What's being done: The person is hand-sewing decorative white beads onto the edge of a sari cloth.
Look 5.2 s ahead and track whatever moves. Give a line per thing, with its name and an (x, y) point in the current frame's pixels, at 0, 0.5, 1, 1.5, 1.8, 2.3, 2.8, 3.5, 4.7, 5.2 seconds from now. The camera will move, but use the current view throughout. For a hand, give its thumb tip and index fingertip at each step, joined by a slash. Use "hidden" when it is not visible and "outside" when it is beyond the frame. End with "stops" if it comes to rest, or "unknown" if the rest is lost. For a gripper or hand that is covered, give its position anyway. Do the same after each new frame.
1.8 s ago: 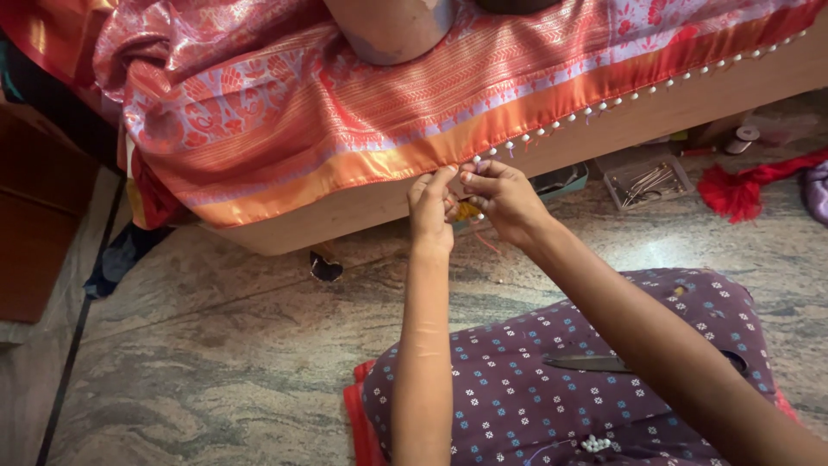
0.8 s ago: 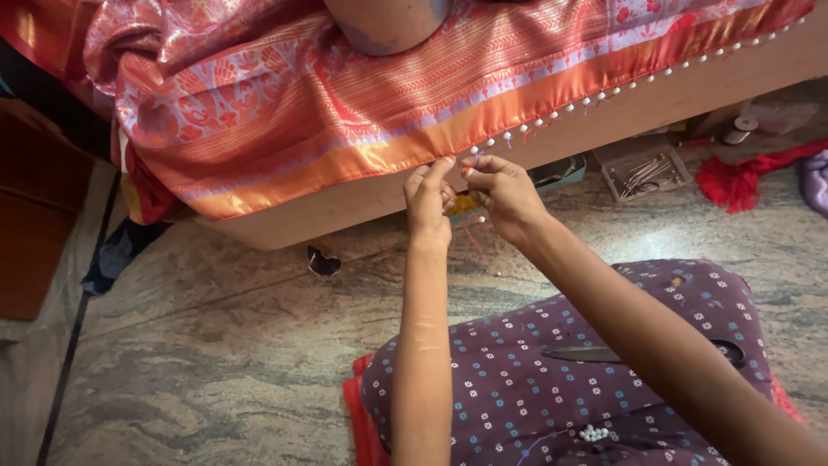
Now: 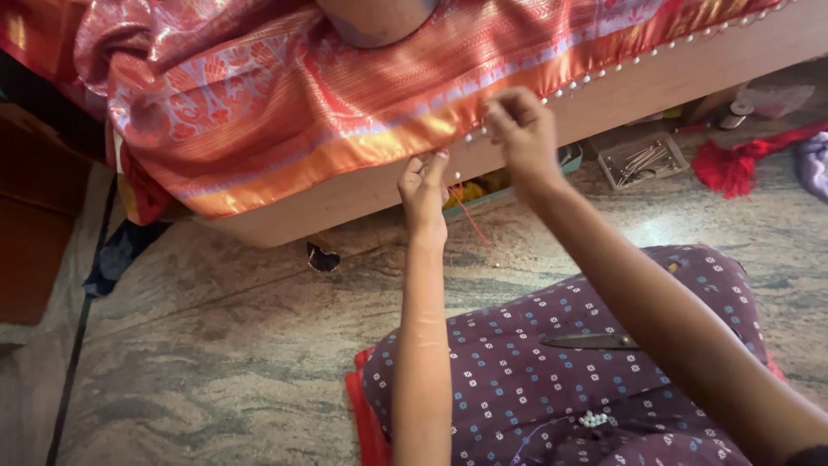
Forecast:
red sewing thread with needle: (471, 217) (525, 162) (554, 161) (579, 163) (588, 166) (544, 178) (451, 147) (436, 158) (446, 194) (441, 191)
white bead: (458, 176) (454, 138) (455, 133) (468, 127) (463, 124) (443, 123) (410, 134) (371, 128) (382, 92) (369, 74)
left hand: (442, 152)/(441, 156) (459, 174)/(463, 169) (449, 146)/(451, 138) (457, 136)/(463, 131) (455, 134)/(459, 129) (437, 138)/(438, 134) (419, 151)/(416, 149) (406, 146)/(407, 143) (407, 128)/(411, 125) (391, 134)/(399, 132)
right hand: (482, 109)/(480, 107) (610, 172)/(607, 173) (692, 183)/(691, 184) (747, 206)/(749, 206) (764, 219)/(768, 216) (670, 194)/(673, 184) (439, 115)/(436, 109) (413, 136)/(402, 126) (676, 32)/(675, 14) unknown

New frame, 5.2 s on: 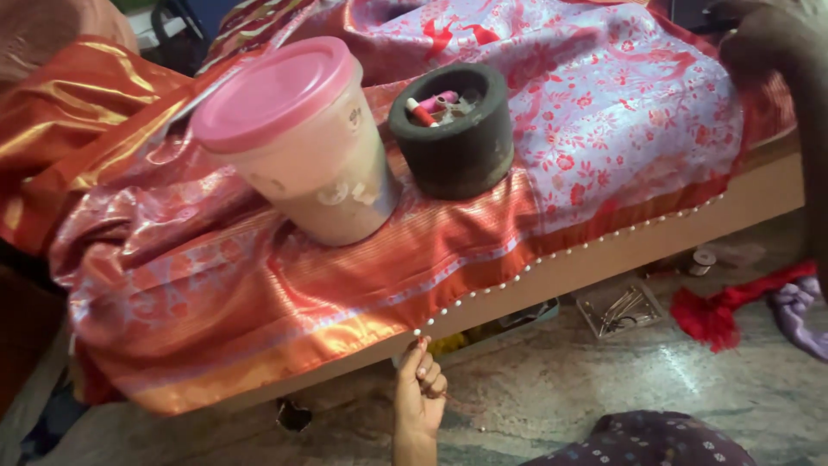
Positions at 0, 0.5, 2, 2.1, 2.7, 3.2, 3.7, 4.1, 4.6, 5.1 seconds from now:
red sewing thread with needle: (472, 400) (466, 396) (431, 380) (428, 382) (396, 330) (387, 321) (414, 419) (399, 318) (399, 318) (403, 312)
white bead: (417, 333) (430, 327) (311, 400) stops
left hand: (418, 346)/(425, 344) (427, 349)/(434, 346) (392, 327)/(396, 331) (389, 328)/(392, 332) (390, 327)/(394, 332) (376, 315)/(391, 327) (363, 311)/(380, 322) (391, 322)/(395, 321) (387, 318)/(390, 317) (397, 310)/(400, 309)

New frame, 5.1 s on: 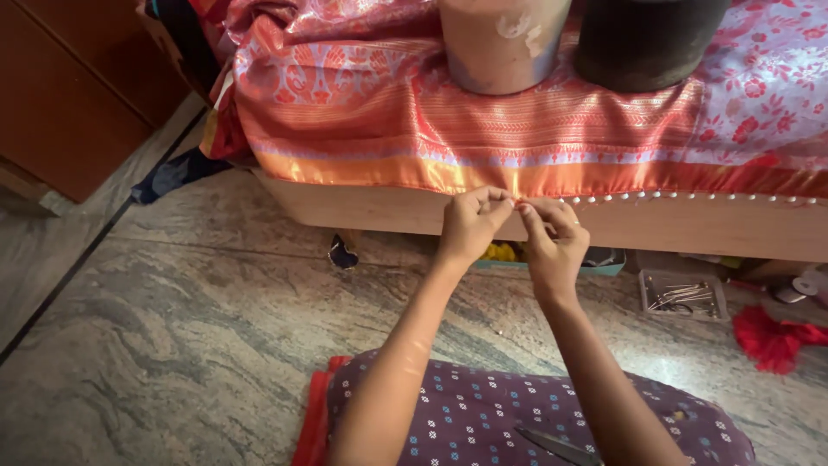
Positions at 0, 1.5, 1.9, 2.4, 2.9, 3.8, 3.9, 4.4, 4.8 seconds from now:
red sewing thread with needle: (516, 205) (507, 208) (475, 287) (514, 195) (513, 197) (515, 204) (511, 208) stops
left hand: (511, 200)/(511, 202) (498, 204)/(493, 213) (505, 169)/(496, 205) (508, 197)/(509, 191) (503, 192)/(503, 192) (490, 212)/(487, 212) (489, 216)/(487, 215) (497, 222)/(496, 222) (487, 205)/(489, 210)
right hand: (522, 211)/(521, 203) (520, 218)/(518, 212) (506, 228)/(500, 208) (519, 194)/(516, 197) (522, 202)/(525, 198) (528, 208)/(521, 208) (527, 210)/(518, 210) (518, 207)/(514, 208) (512, 211)/(509, 213)

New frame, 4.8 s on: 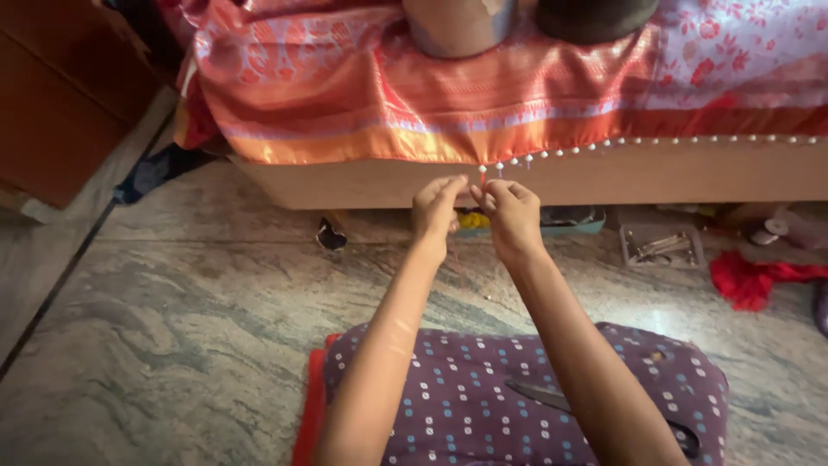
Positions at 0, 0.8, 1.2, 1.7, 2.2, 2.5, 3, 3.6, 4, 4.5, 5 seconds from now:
black-handled scissors: (556, 399) (556, 399) (599, 387) (624, 399) (661, 274) (594, 217) (559, 200) (571, 211) (618, 306) (639, 378) (654, 409)
red sewing thread with needle: (483, 183) (451, 239) (448, 235) (448, 233) (454, 218) (449, 207) (447, 206) (450, 208) (452, 225) (457, 219) (460, 211)
left hand: (462, 180)/(465, 186) (458, 178)/(455, 182) (453, 179)/(453, 178) (449, 179)/(450, 179) (451, 183)/(452, 183) (448, 187)/(453, 186) (444, 183)/(447, 182) (444, 182)/(446, 183) (449, 174)/(447, 173) (455, 168)/(453, 168) (463, 167)/(459, 166)
right hand: (489, 184)/(487, 186) (587, 382)/(581, 362) (595, 403)/(591, 391) (623, 460)/(618, 422) (604, 326)/(609, 303) (563, 281)/(592, 259) (561, 249)/(590, 233) (568, 261)/(600, 249) (603, 356)/(614, 341) (614, 432)/(612, 399) outside/(647, 448)

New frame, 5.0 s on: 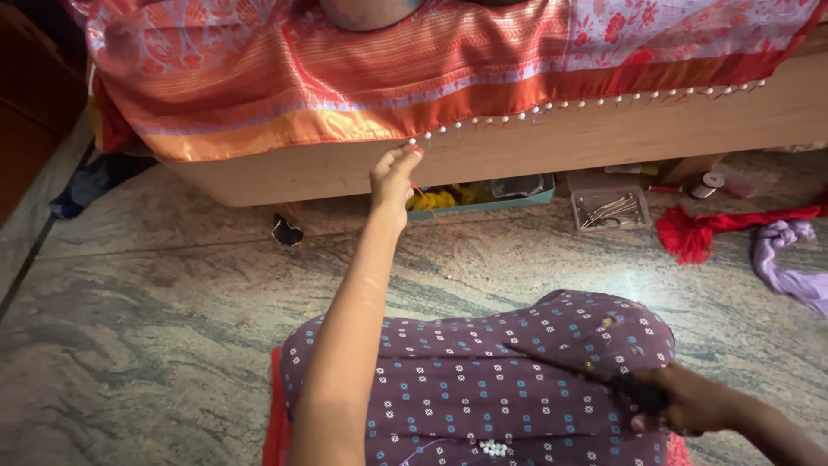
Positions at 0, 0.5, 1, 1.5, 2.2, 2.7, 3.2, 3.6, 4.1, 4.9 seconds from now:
black-handled scissors: (603, 377) (594, 369) (594, 373) (587, 379) (585, 379) (587, 377) stops
red sewing thread with needle: (422, 197) (438, 201) (450, 203) (452, 203) (456, 204) (462, 200) (463, 199) (469, 203) (466, 196) (466, 196)
left hand: (417, 151)/(414, 151) (416, 150)/(415, 151) (431, 156)/(424, 147) (434, 148)/(431, 144) (442, 147)/(436, 146) (448, 145)/(443, 148) (446, 141)/(443, 143) (450, 140)/(449, 140) (450, 139)/(443, 148) (450, 145)/(446, 150)
right hand: (631, 426)/(633, 401) (630, 416)/(620, 392) (634, 422)/(625, 399) (612, 436)/(617, 407) (610, 437)/(615, 408) (610, 433)/(616, 402) (611, 427)/(619, 400) (616, 424)/(617, 397) (624, 416)/(618, 393) (623, 415)/(613, 375)

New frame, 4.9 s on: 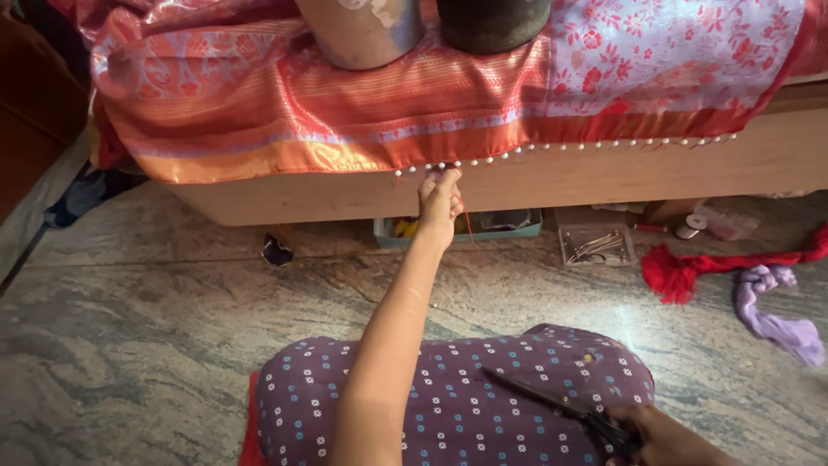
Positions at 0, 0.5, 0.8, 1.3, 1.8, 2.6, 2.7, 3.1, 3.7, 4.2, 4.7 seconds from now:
black-handled scissors: (580, 413) (577, 409) (577, 409) (574, 406) (570, 402) (568, 404) (568, 405) (567, 408) (561, 406) stops
red sewing thread with needle: (468, 223) (479, 220) (475, 225) (485, 219) (488, 221) (499, 214) (497, 214) (504, 217) (512, 206) stops
left hand: (456, 171)/(452, 175) (468, 167)/(468, 168) (465, 168)/(465, 168) (481, 164)/(479, 169) (489, 159)/(482, 152) (503, 153)/(497, 152) (504, 150)/(500, 153) (507, 160)/(506, 159) (512, 154)/(509, 151) (514, 156)/(509, 156) (514, 148)/(512, 147)
right hand: (612, 463)/(604, 418) (608, 463)/(607, 440) (608, 464)/(611, 442) (602, 464)/(606, 431) (594, 460)/(608, 430) (592, 464)/(611, 437) (592, 464)/(611, 438) outside/(609, 442) (596, 451)/(584, 422) (598, 452)/(587, 421) (593, 454)/(591, 419)

